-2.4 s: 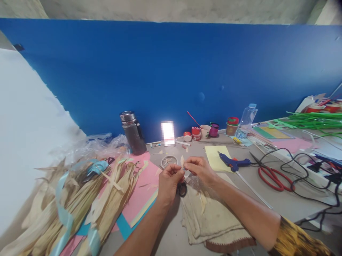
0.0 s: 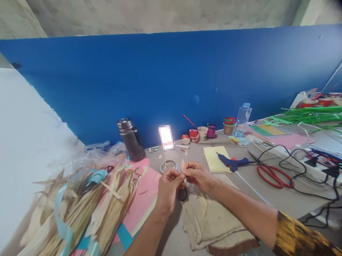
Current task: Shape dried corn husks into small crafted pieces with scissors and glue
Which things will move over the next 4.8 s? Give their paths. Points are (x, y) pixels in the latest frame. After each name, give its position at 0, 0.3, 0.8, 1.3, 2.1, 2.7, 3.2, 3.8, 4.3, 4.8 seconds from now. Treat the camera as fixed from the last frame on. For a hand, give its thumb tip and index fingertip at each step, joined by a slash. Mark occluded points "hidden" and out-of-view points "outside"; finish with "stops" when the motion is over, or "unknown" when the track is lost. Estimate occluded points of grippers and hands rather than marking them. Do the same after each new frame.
right hand: (182, 173)/(186, 174) (182, 171)/(184, 174) (184, 168)/(186, 172) (185, 168)/(187, 173) (185, 170)/(188, 173) (186, 166)/(192, 169) (183, 169)/(186, 174) stops

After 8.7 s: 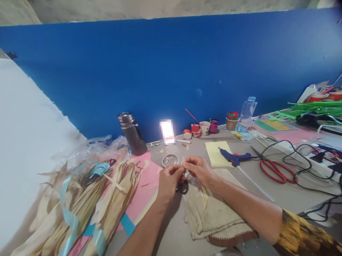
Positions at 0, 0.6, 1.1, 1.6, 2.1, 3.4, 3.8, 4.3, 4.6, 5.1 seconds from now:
left hand: (186, 168)/(185, 171) (186, 168)/(184, 171) (185, 168)/(185, 170) (186, 166)/(187, 174) (185, 168)/(182, 169) (181, 164)/(180, 171) (183, 167)/(181, 171) (183, 166)/(180, 171) (178, 162)/(177, 168) (180, 163)/(178, 170)

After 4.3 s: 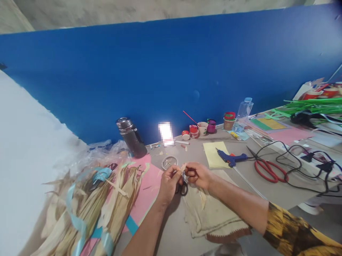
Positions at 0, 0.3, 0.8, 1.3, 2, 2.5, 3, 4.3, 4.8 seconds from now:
petal-shaped corn husk piece: (183, 168) (177, 163) (179, 165) (169, 162) (164, 160) (166, 161) (168, 162) (178, 164) (179, 164)
small corn husk scrap: hidden hidden hidden (195, 166) (195, 166) (195, 166) hidden (185, 166) (183, 168)
left hand: (183, 170)/(180, 174) (178, 167)/(177, 171) (180, 168)/(178, 174) (172, 163)/(169, 169) (167, 163)/(164, 168) (169, 163)/(166, 169) (171, 164)/(168, 168) (180, 168)/(178, 171) (180, 169)/(178, 171)
right hand: (184, 165)/(186, 168) (184, 165)/(185, 169) (180, 170)/(181, 172) (193, 151)/(193, 157) (202, 160)/(204, 162) (196, 167)/(196, 168) (197, 165)/(197, 166) (187, 165)/(186, 165) (184, 167)/(184, 165)

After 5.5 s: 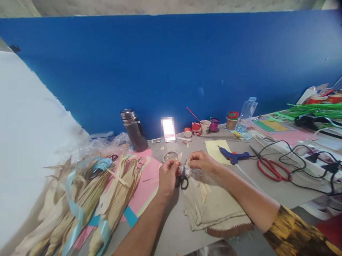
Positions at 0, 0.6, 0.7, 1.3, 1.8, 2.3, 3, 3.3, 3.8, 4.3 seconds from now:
petal-shaped corn husk piece: (180, 157) (181, 158) (181, 157) (180, 157) (173, 153) (169, 173) (167, 174) (171, 160) (176, 164) (173, 163)
left hand: (180, 161)/(180, 165) (183, 162)/(181, 165) (183, 163)/(181, 166) (180, 161)/(179, 164) (175, 160)/(169, 160) (169, 162)/(164, 163) (161, 167)/(163, 167) (171, 161)/(171, 164) (179, 163)/(175, 164) (178, 167)/(174, 168)
right hand: (188, 165)/(190, 167) (189, 160)/(187, 162) (189, 160)/(186, 161) (187, 161)/(186, 163) (187, 159)/(188, 162) (188, 159)/(188, 162) (188, 160)/(188, 163) (187, 164)/(187, 167) (181, 180)/(182, 181) (183, 183)/(188, 177)

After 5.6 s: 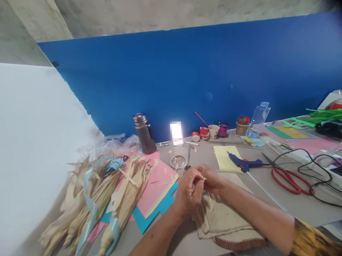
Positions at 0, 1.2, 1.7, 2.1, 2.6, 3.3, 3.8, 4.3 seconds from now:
small black-handled scissors: hidden (186, 172) (186, 172) (196, 162) (198, 162) (190, 169) stops
petal-shaped corn husk piece: (202, 178) (172, 156) (173, 156) (187, 169) (191, 165) (177, 159) stops
left hand: (203, 181)/(204, 183) (176, 160)/(175, 164) (176, 159)/(174, 164) (187, 165)/(183, 168) (193, 168)/(192, 165) (182, 162)/(178, 165) stops

